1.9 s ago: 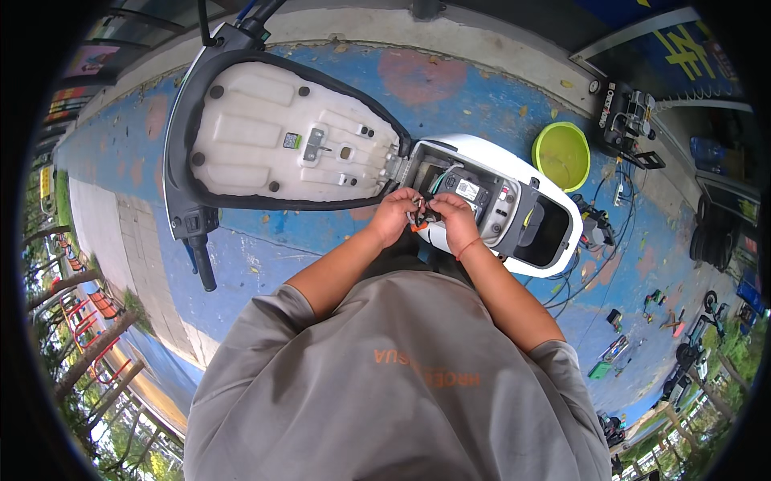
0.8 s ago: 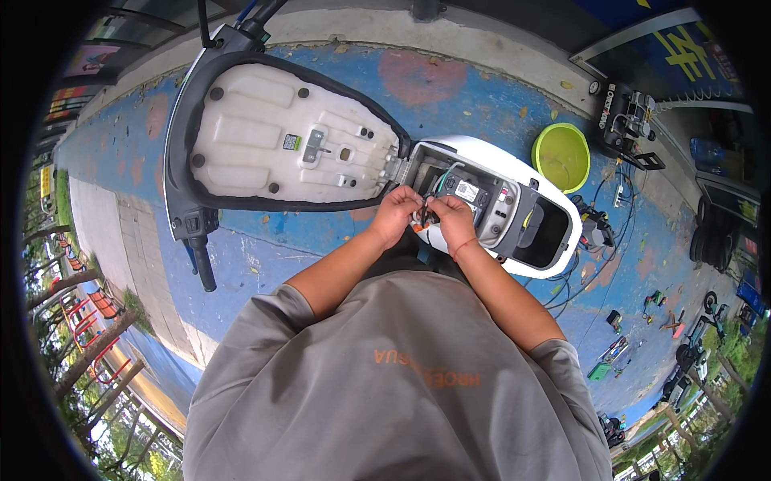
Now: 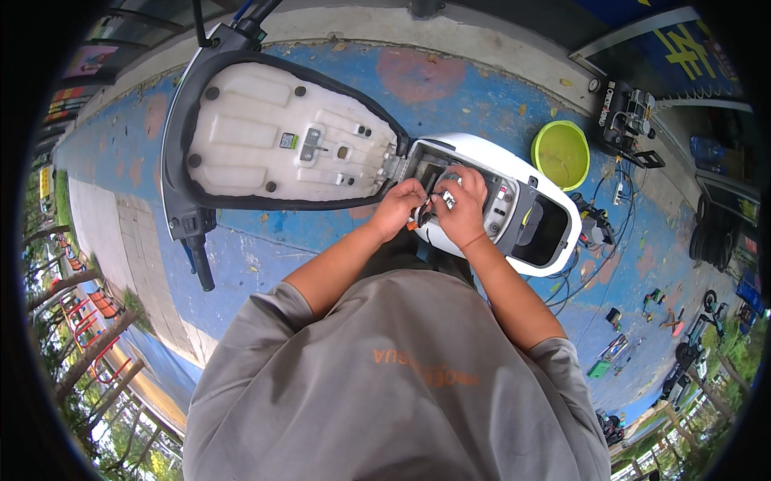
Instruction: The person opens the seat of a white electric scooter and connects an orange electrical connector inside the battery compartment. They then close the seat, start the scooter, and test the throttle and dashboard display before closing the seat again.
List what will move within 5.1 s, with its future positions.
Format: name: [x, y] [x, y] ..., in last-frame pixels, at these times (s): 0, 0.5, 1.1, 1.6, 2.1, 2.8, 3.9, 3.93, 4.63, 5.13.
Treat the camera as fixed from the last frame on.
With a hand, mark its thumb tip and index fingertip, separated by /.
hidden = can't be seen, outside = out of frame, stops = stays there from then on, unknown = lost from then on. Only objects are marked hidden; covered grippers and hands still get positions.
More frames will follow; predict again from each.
wiring harness with orange connector: [419, 213] [424, 208] [426, 203] [428, 200] [428, 198] [428, 199] [427, 210] stops
right hand: [436, 197]/[441, 185] [432, 203]/[430, 199] [432, 203]/[433, 203] [436, 200]/[437, 200] [434, 196]/[438, 193] [437, 202]/[437, 194] [432, 204]/[426, 199] [431, 202]/[425, 198] [429, 211]/[428, 207] [432, 210]/[435, 202]

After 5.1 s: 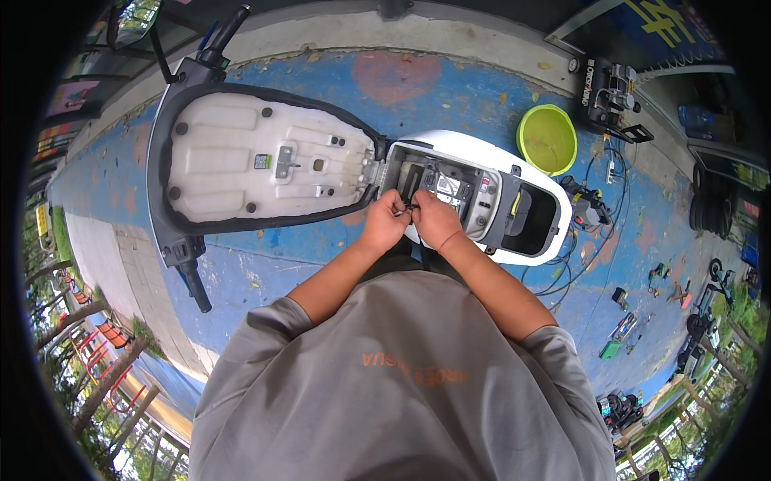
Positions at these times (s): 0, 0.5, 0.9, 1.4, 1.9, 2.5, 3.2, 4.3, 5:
right hand: [414, 210]/[417, 203] [419, 213]/[416, 198] [422, 207]/[421, 196] [411, 195]/[408, 205] [409, 205]/[410, 209] [416, 204]/[415, 196] [421, 209]/[429, 200] [427, 234]/[420, 225] [414, 217]/[415, 206]

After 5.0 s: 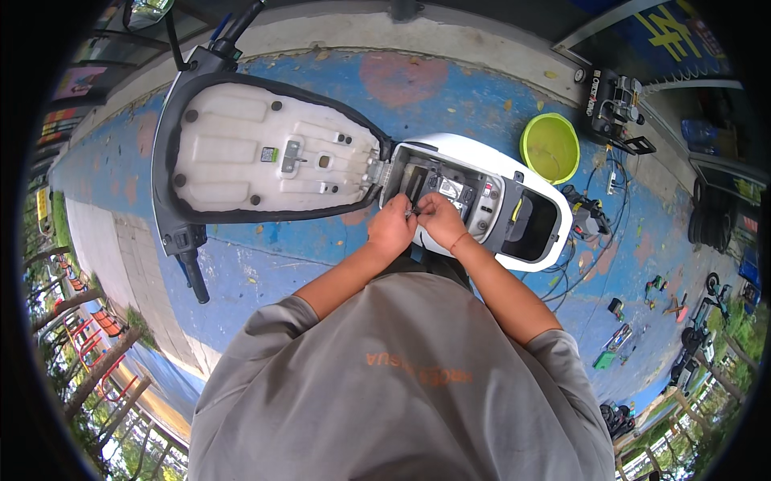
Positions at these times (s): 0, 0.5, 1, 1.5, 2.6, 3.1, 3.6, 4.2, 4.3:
left hand: [409, 215]/[405, 207] [418, 226]/[410, 224] [410, 216]/[402, 214] [401, 221]/[396, 217] [407, 215]/[396, 215] [404, 209]/[400, 215] [402, 215]/[401, 217] [408, 216]/[406, 220] [407, 218]/[404, 223]

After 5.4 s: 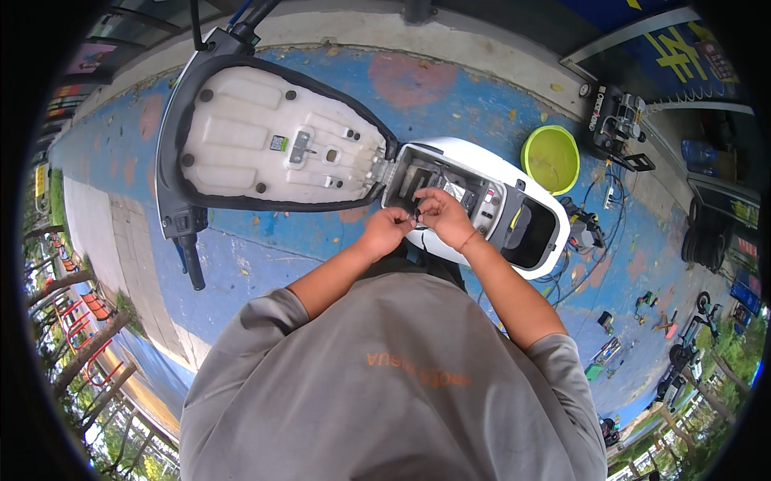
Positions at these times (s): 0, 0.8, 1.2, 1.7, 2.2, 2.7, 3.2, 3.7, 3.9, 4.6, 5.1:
wiring harness with orange connector: [416, 220] [414, 219] [411, 218] [416, 220] [415, 226] [407, 222] [412, 235] [415, 242] [416, 244] [424, 234] [437, 240]
left hand: [413, 222]/[412, 227] [412, 218]/[412, 223] [411, 219]/[409, 223] [415, 225]/[414, 224] [410, 226]/[410, 225] [404, 213]/[404, 219] [413, 186]/[415, 196] [408, 217]/[408, 226] [411, 216]/[409, 228] [403, 224]/[402, 226] [405, 222]/[408, 211]
right hand: [418, 218]/[413, 196] [420, 222]/[417, 216] [421, 224]/[418, 213] [422, 223]/[417, 202] [425, 225]/[414, 207] [412, 222]/[414, 219] [444, 222]/[439, 241] [463, 222]/[468, 205] [460, 222]/[460, 211] [469, 221]/[469, 222] [465, 224]/[464, 216]

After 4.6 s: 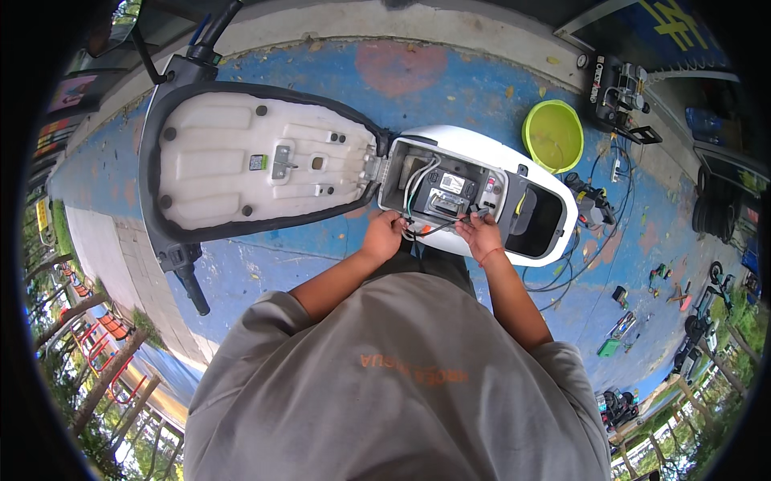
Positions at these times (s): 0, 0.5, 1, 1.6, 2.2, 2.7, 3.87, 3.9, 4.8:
wiring harness with orange connector: [425, 228] [439, 232] [454, 236] [460, 224] [438, 193] [483, 208] [473, 189] [473, 189] [456, 183]
left hand: [403, 221]/[402, 222] [404, 220]/[406, 209] [460, 207]/[468, 186] [454, 221]/[445, 224] [467, 241]/[472, 231] [457, 214]/[465, 181] [451, 210]/[455, 177] [451, 210]/[454, 177] [438, 210]/[438, 175]
right hand: [471, 211]/[472, 212] [468, 215]/[467, 206] [477, 221]/[476, 216] [467, 219]/[473, 212] [460, 207]/[472, 210] [477, 207]/[484, 203] [473, 200]/[476, 199] [471, 200]/[475, 199] [452, 195]/[464, 196]

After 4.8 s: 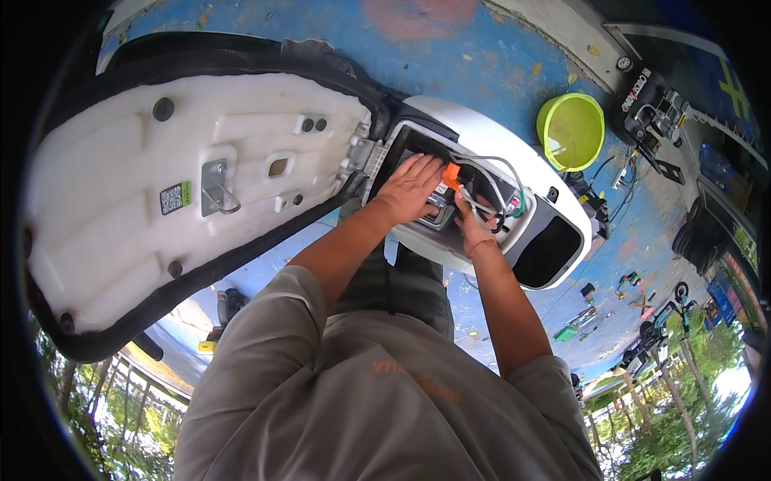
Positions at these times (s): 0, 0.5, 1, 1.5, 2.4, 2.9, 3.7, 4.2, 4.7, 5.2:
wiring harness with orange connector: [467, 190] [484, 194] [496, 200] [485, 208] stops
black hinged scooter seat with white underside: [193, 195] [193, 195] [193, 195] [193, 195] [181, 452] [321, 446] [283, 475] outside outside [215, 449]
left hand: [433, 209]/[443, 168] [438, 210]/[446, 169] [436, 199]/[455, 174] [295, 269]/[273, 259] [243, 291]/[241, 277] [196, 79]/[217, 72] [200, 61]/[213, 66] [239, 92]/[246, 98] [172, 304]/[153, 304] [156, 281]/[140, 280]
right hand: [455, 194]/[466, 191] [493, 224]/[505, 207] [505, 218]/[506, 199] [505, 250]/[505, 234] outside outside outside outside outside outside

